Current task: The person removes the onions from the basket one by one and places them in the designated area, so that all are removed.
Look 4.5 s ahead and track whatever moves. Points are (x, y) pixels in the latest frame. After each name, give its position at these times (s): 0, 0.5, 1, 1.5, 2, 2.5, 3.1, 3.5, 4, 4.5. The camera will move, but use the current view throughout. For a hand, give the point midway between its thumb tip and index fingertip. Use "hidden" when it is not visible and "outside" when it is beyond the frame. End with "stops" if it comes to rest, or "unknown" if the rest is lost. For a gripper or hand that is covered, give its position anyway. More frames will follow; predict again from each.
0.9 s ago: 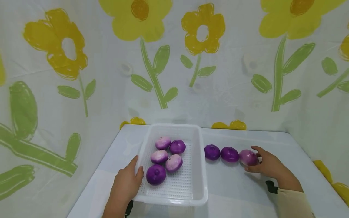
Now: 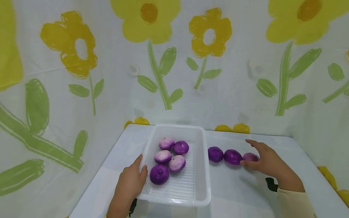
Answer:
dark purple onion: (159, 174) (159, 174) (159, 174) (159, 174) (159, 174) (161, 179) (160, 182) (163, 182) (169, 179) (178, 182)
right hand: (243, 152) (219, 142) (191, 144) (166, 170) (162, 178) (161, 181) (159, 184) (162, 183) (168, 181) (178, 183)

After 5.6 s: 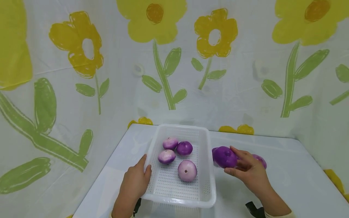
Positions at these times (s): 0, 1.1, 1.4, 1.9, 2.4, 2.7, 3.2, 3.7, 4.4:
dark purple onion: (225, 157) (220, 167) (220, 170) (220, 171) (220, 170) (220, 171) stops
right hand: (227, 158) (222, 169) (221, 172) (221, 174) (222, 173) (222, 173) (223, 174) (226, 175) (228, 170)

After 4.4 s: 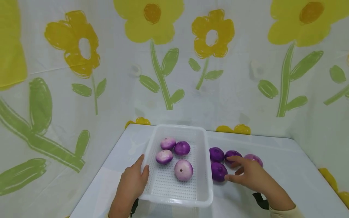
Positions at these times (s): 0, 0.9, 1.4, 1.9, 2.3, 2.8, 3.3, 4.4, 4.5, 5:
purple and white onion: (184, 170) (184, 170) (184, 170) (184, 170) (183, 171) (185, 170) (185, 168) (197, 158) (200, 159) (219, 159)
right hand: (225, 170) (196, 153) (183, 162) (181, 169) (180, 171) (185, 172) (184, 169) (191, 164) (194, 164) (215, 162)

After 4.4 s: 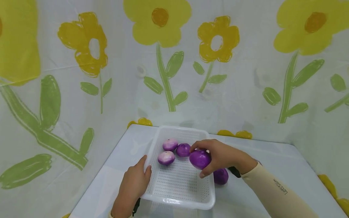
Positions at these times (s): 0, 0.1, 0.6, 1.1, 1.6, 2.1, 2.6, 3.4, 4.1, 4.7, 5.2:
purple and white onion: (200, 159) (203, 160) (222, 161) (242, 173) (244, 177) (244, 176) (243, 176) (240, 178) stops
right hand: (195, 165) (197, 165) (218, 164) (237, 173) (240, 177) (240, 177) (241, 178) (241, 182) (239, 183) stops

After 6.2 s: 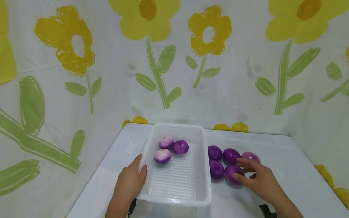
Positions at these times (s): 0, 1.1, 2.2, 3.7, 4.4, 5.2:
purple and white onion: (162, 156) (162, 156) (161, 158) (168, 153) (174, 150) (207, 156)
right hand: (234, 168) (167, 147) (158, 160) (161, 157) (169, 155) (205, 158)

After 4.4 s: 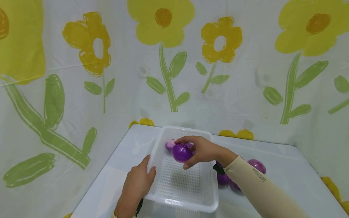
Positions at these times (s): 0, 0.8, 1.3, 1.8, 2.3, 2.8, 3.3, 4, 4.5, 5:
purple and white onion: (182, 153) (214, 159) (242, 167) (257, 174) (264, 177) (270, 180) (267, 185) (263, 185) stops
right hand: (178, 156) (213, 161) (240, 168) (256, 174) (264, 176) (269, 178) (266, 185) (262, 186) stops

